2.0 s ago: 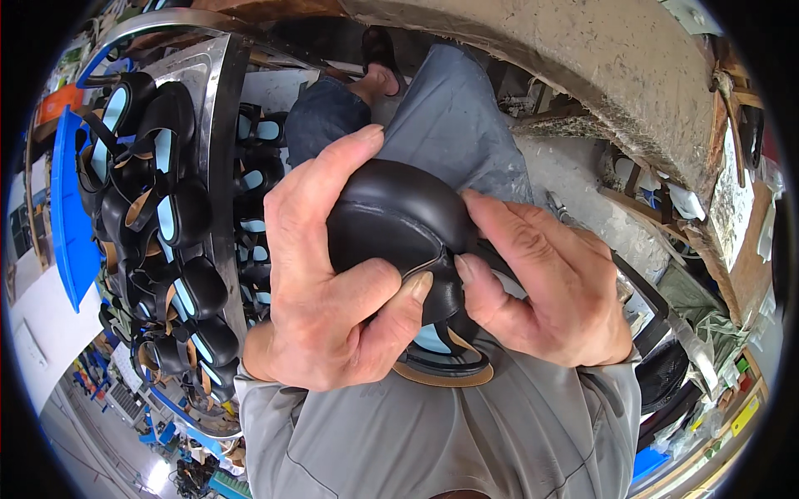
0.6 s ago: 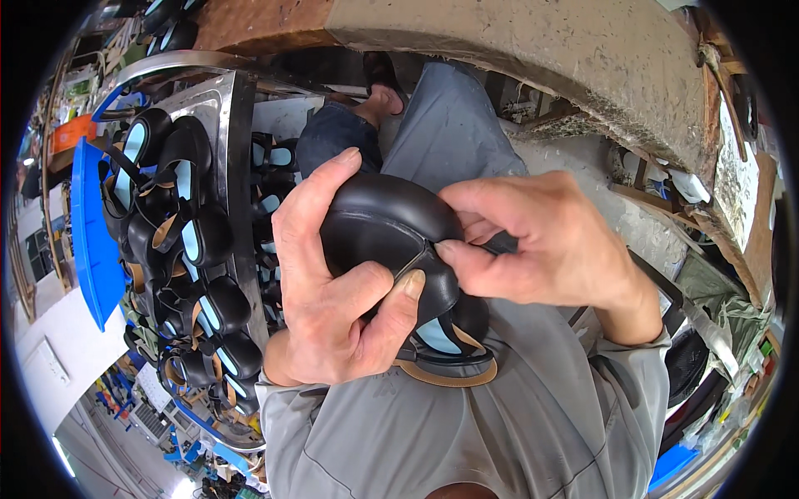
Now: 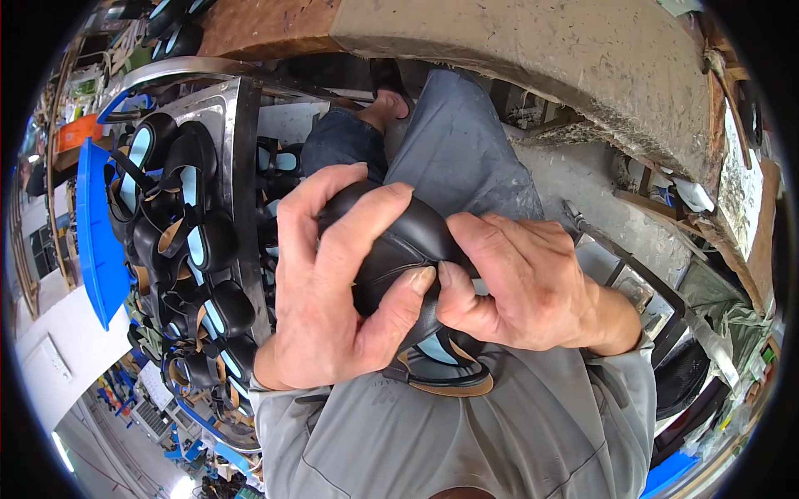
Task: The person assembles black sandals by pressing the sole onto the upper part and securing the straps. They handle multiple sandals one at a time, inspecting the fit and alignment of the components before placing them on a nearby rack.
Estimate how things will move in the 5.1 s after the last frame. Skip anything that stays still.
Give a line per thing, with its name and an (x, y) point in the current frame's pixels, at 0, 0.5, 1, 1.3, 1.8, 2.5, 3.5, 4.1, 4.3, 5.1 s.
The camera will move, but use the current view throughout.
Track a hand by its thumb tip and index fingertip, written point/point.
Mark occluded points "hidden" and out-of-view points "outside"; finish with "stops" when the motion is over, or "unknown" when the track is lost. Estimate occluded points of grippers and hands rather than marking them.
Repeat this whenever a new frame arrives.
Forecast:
black platform sandal with light blue insole: (406, 277) (397, 294) (390, 296) (390, 297) (386, 311) (495, 260) (504, 276) (516, 282) (519, 276) (386, 268)
left hand: (415, 272)/(392, 191) (403, 307)/(387, 205) (397, 280)/(380, 182) (401, 293)/(372, 185) (376, 323)/(360, 209) (365, 209)/(481, 142) (433, 239)/(513, 181) (421, 302)/(483, 200) (447, 297)/(479, 198) (348, 266)/(417, 265)
right hand: (449, 266)/(459, 223) (449, 285)/(432, 237) (431, 276)/(425, 252) (414, 284)/(432, 258) (419, 298)/(396, 256) (489, 233)/(472, 112) (504, 247)/(477, 140) (498, 251)/(497, 137) (492, 230)/(498, 132) (470, 303)/(394, 220)

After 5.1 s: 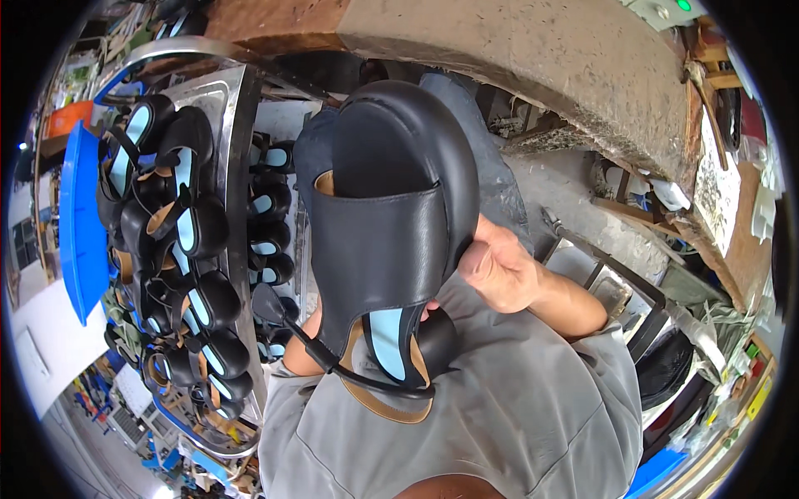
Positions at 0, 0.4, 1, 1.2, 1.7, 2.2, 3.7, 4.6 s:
black platform sandal with light blue insole: (385, 249) (378, 240) (386, 274) (387, 270) (360, 159) (379, 134) outside outside
left hand: (348, 245)/(415, 247) (345, 250)/(419, 247) (343, 255)/(421, 245) (337, 253)/(417, 236) (251, 267)/(250, 127) (217, 104)/(267, 54) outside outside
right hand: (481, 263)/(402, 195) (471, 247)/(415, 183) (435, 279)/(435, 205) (441, 268)/(439, 183) (481, 278)/(498, 172) (481, 262)/(481, 147) (563, 19)/(557, 20) (666, 34)/(636, 23)

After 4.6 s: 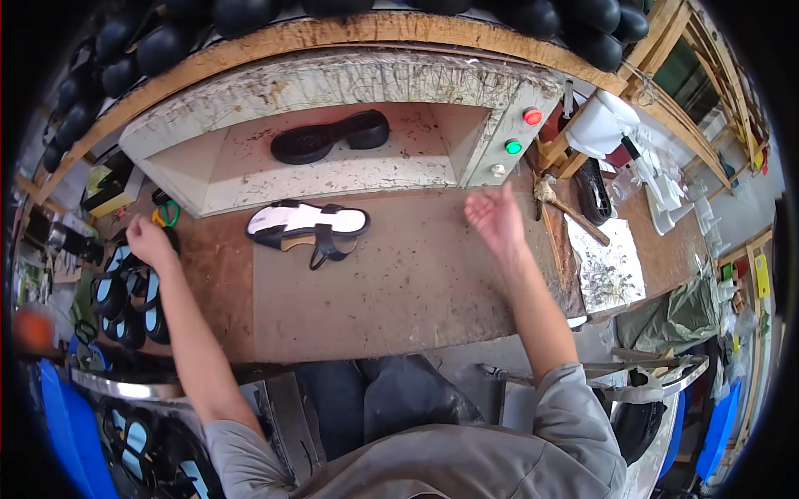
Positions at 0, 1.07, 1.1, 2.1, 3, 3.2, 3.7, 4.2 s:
black sandal upper with straps and light blue insole: (308, 226) (247, 361) (253, 374) (392, 401) (413, 438) (408, 441) (412, 445) (437, 436)
black platform sole: (330, 137) (325, 139) (319, 142) (346, 296) (331, 413) (332, 412) (348, 413) (366, 417)
left hand: (145, 217)/(144, 213) (198, 353)/(182, 333) (205, 362)/(192, 342) (286, 291)/(255, 291) (330, 435)/(326, 384) (352, 450)/(330, 389) (357, 444)/(336, 394) (372, 443)/(349, 388)
right hand: (505, 184)/(477, 190) (350, 151)/(355, 112) (348, 159)/(354, 118) (413, 434)/(386, 416) (415, 439)/(406, 441) (418, 441)/(408, 441) (422, 444)/(409, 440) (436, 445)/(426, 435)

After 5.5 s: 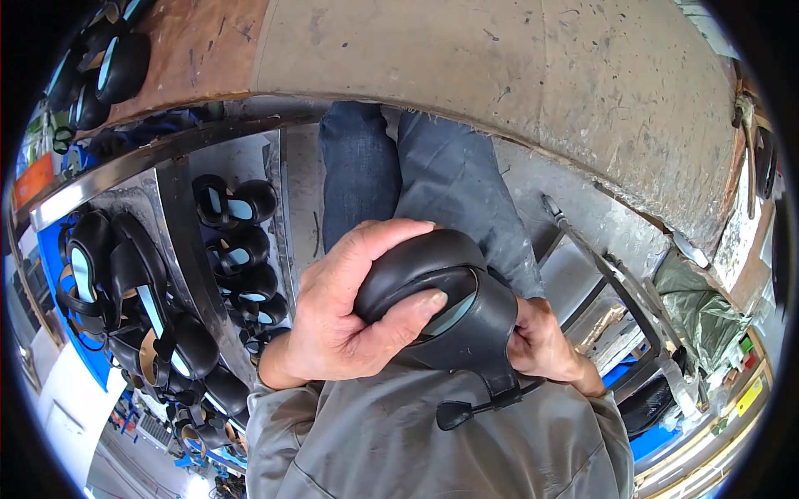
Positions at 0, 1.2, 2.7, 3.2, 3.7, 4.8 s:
black sandal upper with straps and light blue insole: (464, 327) (523, 304) (449, 418) (538, 382) (460, 376) (442, 404)
black platform sole: (418, 268) (490, 237) (417, 376) (548, 343) (397, 350) (392, 382)
left hand: (433, 293)/(424, 223) (469, 351)/(461, 239) (411, 446)/(391, 449) (297, 375)/(341, 322) (318, 347)/(398, 270) (361, 435)/(383, 288)
right hand: (487, 322)/(482, 309) (538, 309)/(523, 293) (477, 373)/(468, 354) (628, 379)/(644, 339) (452, 379)/(483, 345) (445, 398)/(456, 374)

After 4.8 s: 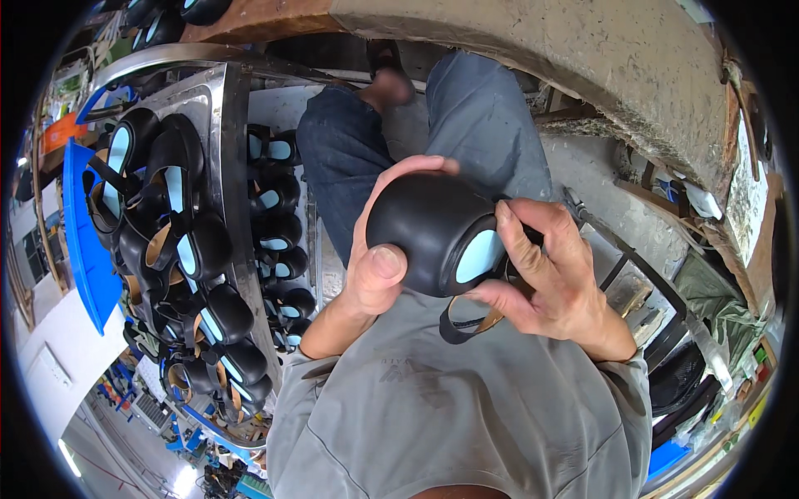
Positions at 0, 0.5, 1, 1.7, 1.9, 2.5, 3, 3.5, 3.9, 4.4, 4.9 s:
black sandal upper with straps and light blue insole: (481, 264) (475, 266) (485, 339) (395, 384) (388, 391) (415, 400) (431, 414) (504, 361) (525, 359) (529, 365) (544, 387)
black platform sole: (427, 232) (427, 213) (453, 256) (389, 288) (387, 303) (409, 304) (423, 327) (484, 303) (513, 293) (518, 293) (533, 299)
left hand: (391, 255)/(422, 151) (454, 275)/(406, 148) (442, 315)/(436, 134) (386, 357)/(350, 199) (377, 378)/(322, 261) (430, 366)/(380, 324) (408, 381)/(379, 317) (426, 304)/(430, 182) (490, 368)/(507, 291) (493, 352)/(490, 321) (513, 350)/(486, 344)
right hand: (479, 292)/(496, 205) (483, 286)/(515, 189) (498, 304)/(491, 148) (476, 364)/(422, 151) (457, 316)/(387, 168) (449, 364)/(392, 235) (462, 352)/(378, 240) (533, 321)/(498, 127) (602, 309)/(540, 146) (593, 340)/(569, 158) (580, 372)/(602, 221)

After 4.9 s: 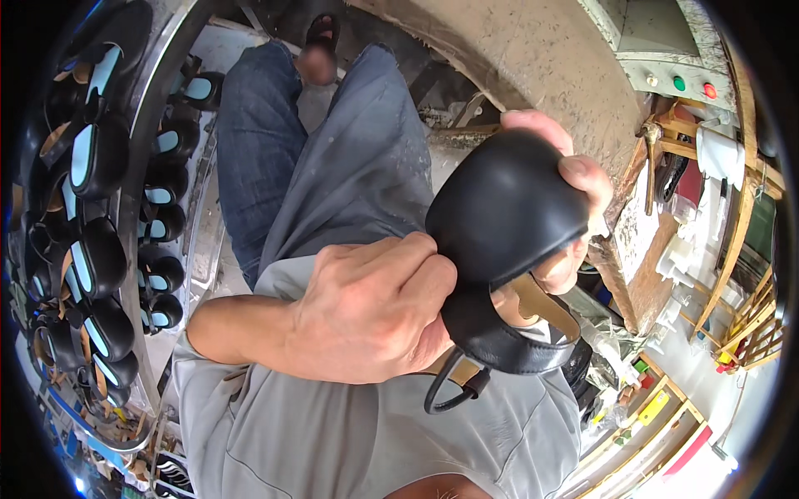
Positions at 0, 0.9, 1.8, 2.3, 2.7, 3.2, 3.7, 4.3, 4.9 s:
black sandal upper with straps and light blue insole: (506, 318) (317, 238) (339, 240) (349, 238) (358, 218) (410, 202) (476, 296) (467, 296) (337, 142)
black platform sole: (493, 227) (398, 204) (410, 204) (432, 208) (442, 189) (443, 110) (466, 227) (465, 201) (401, 147)
left hand: (453, 296)/(426, 287) (345, 270)/(350, 223) (385, 296)/(390, 225) (401, 308)/(404, 230) (382, 242)/(396, 195) (403, 251)/(414, 220) (458, 249)/(451, 142) (485, 241)/(484, 137) (210, 68)/(220, 11)
right hand: (551, 288)/(569, 158) (419, 259)/(395, 256) (403, 289)/(384, 248) (420, 317)/(408, 326) (449, 239)/(366, 156) (527, 154)/(499, 46) (520, 261)/(526, 125) (476, 241)/(520, 118) (482, 223)/(507, 172)

